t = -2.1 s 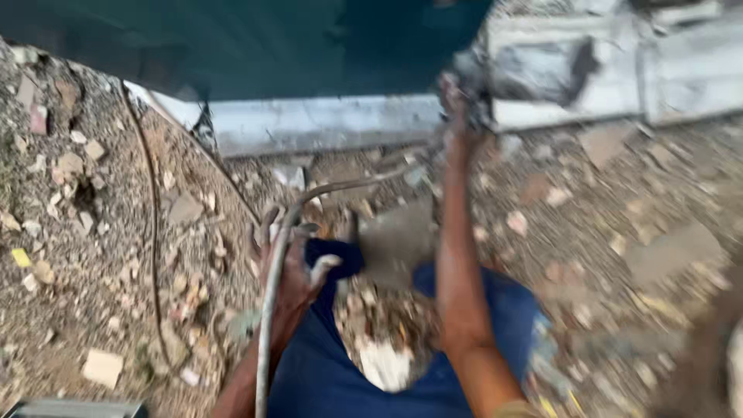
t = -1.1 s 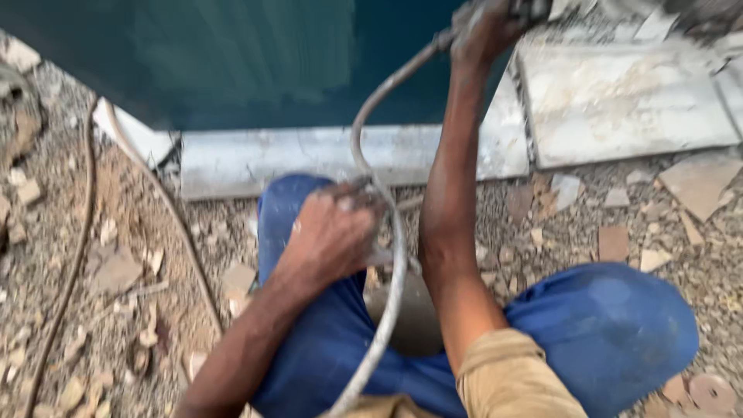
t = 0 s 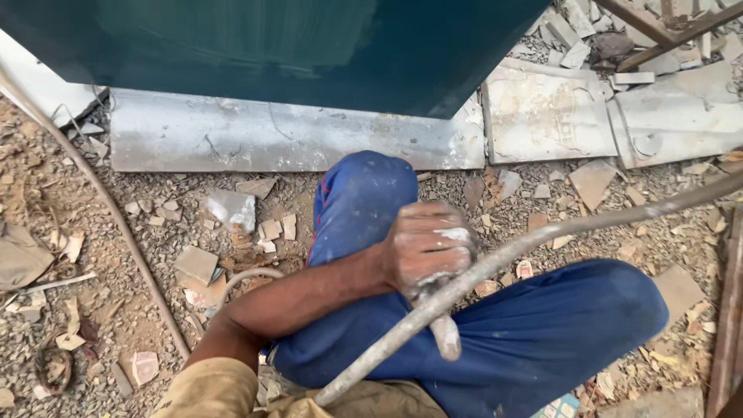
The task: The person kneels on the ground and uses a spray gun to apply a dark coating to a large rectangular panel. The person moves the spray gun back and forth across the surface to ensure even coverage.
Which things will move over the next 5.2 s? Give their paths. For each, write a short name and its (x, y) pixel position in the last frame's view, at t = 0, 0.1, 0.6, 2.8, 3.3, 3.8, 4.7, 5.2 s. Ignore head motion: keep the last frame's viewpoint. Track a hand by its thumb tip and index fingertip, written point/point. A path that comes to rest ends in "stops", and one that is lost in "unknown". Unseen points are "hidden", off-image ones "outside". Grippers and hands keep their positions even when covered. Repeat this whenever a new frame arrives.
paint-stained metal spray gun: hidden hidden hidden hidden (600, 114) (611, 68) hidden hidden
long grey air hose: (464, 282) (456, 278) (441, 258) (481, 249) (478, 265) (394, 271) hidden hidden
left hand: (474, 307)/(458, 262) (456, 326)/(437, 262) (452, 287)/(422, 239) (482, 335)/(467, 289) (489, 342)/(488, 291) (416, 251)/(397, 240) unknown

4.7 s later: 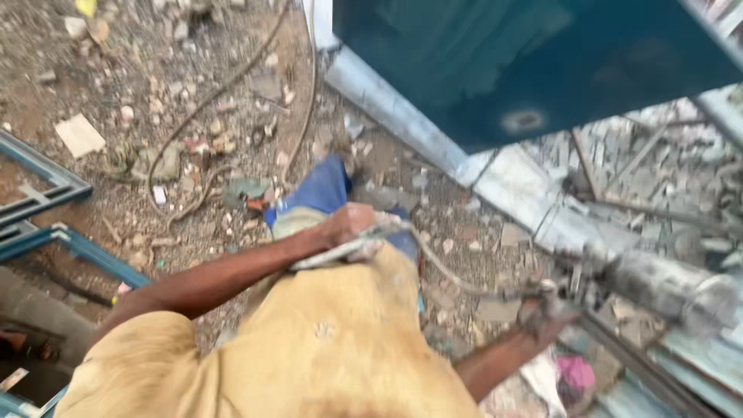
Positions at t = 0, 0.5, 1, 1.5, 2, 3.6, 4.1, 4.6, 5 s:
paint-stained metal spray gun: (621, 282) (463, 20) outside outside outside hidden outside outside (588, 110)
long grey air hose: (401, 228) (234, 49) outside (309, 23) (469, 134) (325, 7) outside outside (354, 69)
left hand: (374, 248)/(382, 230) (207, 69)/(230, 65) outside outside (421, 123)/(450, 95) (296, 75)/(331, 28) outside outside (323, 69)/(345, 61)
right hand: (582, 293)/(581, 274) (450, 45)/(451, 27) outside outside outside unknown

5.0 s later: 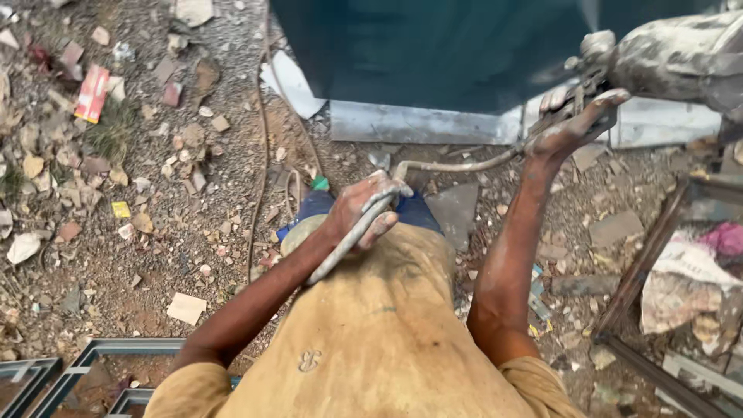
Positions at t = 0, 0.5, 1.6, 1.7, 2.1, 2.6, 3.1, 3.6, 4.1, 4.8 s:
paint-stained metal spray gun: (644, 64) outside outside (340, 1) (545, 17) outside (673, 65) (426, 22) (528, 34) outside
long grey air hose: (401, 174) (505, 181) (307, 187) (293, 190) (363, 179) (489, 174) (470, 179) (346, 177) (383, 174) (496, 176)
left hand: (396, 215)/(404, 191) (508, 236)/(515, 193) (325, 258)/(333, 210) (315, 256)/(324, 209) (368, 248)/(375, 199) (492, 240)/(500, 191) (476, 247)/(485, 191) (367, 240)/(372, 191) (390, 230)/(394, 183) (493, 235)/(499, 193)
right hand: (619, 98)/(600, 78) outside (402, 22)/(375, 8) (364, 24)/(344, 17) (537, 56)/(508, 47) outside/(719, 98) (655, 93)/(625, 79) (409, 59)/(392, 54) (510, 63)/(492, 46) outside

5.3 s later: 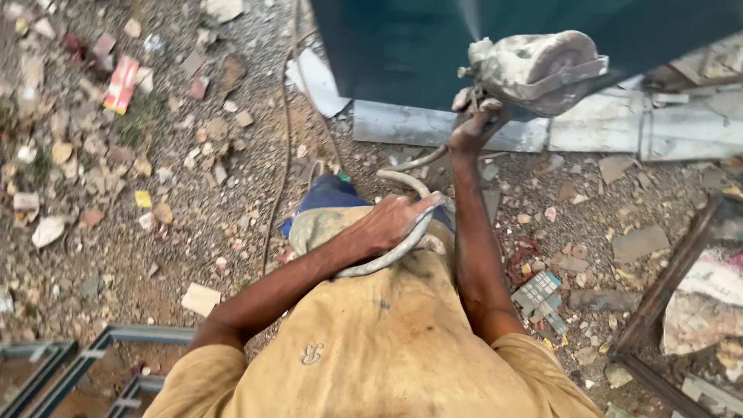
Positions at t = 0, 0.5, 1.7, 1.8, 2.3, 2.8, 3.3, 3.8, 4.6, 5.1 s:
paint-stained metal spray gun: (520, 72) (473, 69) (547, 90) (503, 85) (459, 81) (725, 136) (652, 100) (414, 62) outside (607, 86)
long grey air hose: (423, 190) (396, 184) (443, 207) (423, 204) (388, 199) (496, 190) (483, 194) (370, 179) (507, 191) (475, 190)
left hand: (436, 247)/(440, 196) (410, 238)/(412, 185) (463, 244)/(469, 189) (442, 236)/(447, 185) (404, 226)/(409, 181) (496, 230)/(499, 192) (492, 236)/(492, 194) (394, 217)/(391, 183) (508, 238)/(516, 199) (490, 231)/(483, 198)
right hand: (500, 95)/(485, 86) (447, 84)/(444, 82) (521, 104)/(519, 102) (482, 99)/(474, 98) (434, 88)/(435, 87) (701, 142)/(684, 129) (629, 114)/(607, 102) (391, 75)/(386, 71) (727, 133)/(721, 120) (574, 96)/(565, 91)

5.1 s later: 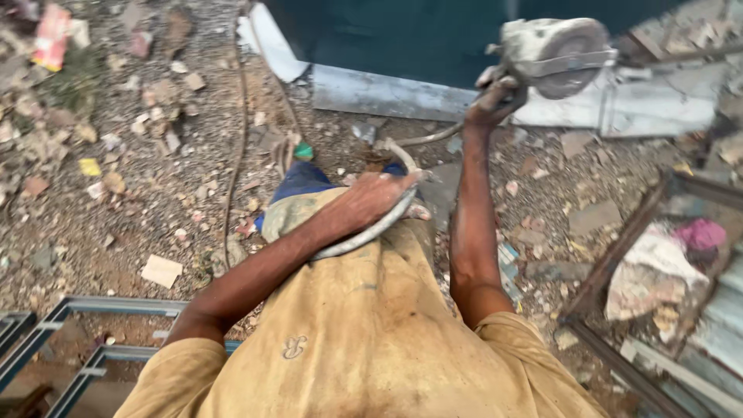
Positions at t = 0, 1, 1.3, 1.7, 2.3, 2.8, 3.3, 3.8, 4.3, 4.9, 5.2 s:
paint-stained metal spray gun: (546, 58) (548, 62) (683, 115) (568, 75) (312, 44) (585, 90) (625, 99) (364, 55) (470, 72) (684, 140) (527, 87)
long grey air hose: (411, 166) (388, 161) (437, 170) (389, 165) (277, 168) (373, 172) (393, 152) (242, 142) (288, 150) (412, 163) (339, 146)
left hand: (421, 209)/(419, 174) (394, 211)/(394, 168) (400, 195)/(413, 168) (349, 189)/(362, 175) (287, 201)/(278, 192) (317, 192)/(323, 163) (311, 212)/(293, 195) (265, 196)/(261, 200) (263, 190)/(250, 193) (298, 208)/(288, 204) (285, 207)/(267, 200)
right hand: (512, 68)/(505, 62) (521, 72)/(522, 53) (660, 118)/(652, 101) (542, 76)/(532, 72) (291, 49)/(313, 29) (555, 97)/(552, 79) (599, 103)/(596, 94) (341, 57)/(350, 49) (447, 73)/(444, 69) (655, 134)/(666, 127) (506, 84)/(495, 88)

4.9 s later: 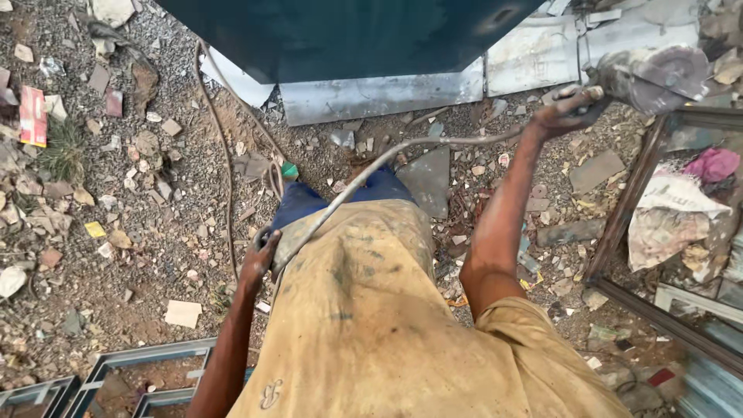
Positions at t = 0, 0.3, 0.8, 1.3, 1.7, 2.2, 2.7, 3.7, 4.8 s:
paint-stained metal spray gun: (641, 79) (466, 63) (248, 84) (473, 60) (624, 69) (375, 69) (311, 67) (452, 68) (573, 58)
long grey air hose: (377, 163) (298, 163) (151, 187) (284, 169) (361, 160) (226, 166) (191, 173) (292, 154) (336, 161)
left hand: (279, 230)/(272, 228) (266, 232)/(251, 228) (191, 236)/(202, 237) (247, 222)/(233, 223) (278, 212)/(217, 230) (231, 222)/(177, 242) (213, 226)/(164, 240) (265, 220)/(230, 224) (278, 210)/(242, 215)
right hand: (609, 80)/(622, 69) (444, 64)/(437, 70) (230, 101)/(246, 73) (450, 68)/(447, 44) (598, 67)/(599, 51) (354, 80)/(353, 82) (284, 72)/(290, 82) (432, 67)/(426, 71) (545, 63)/(541, 44)

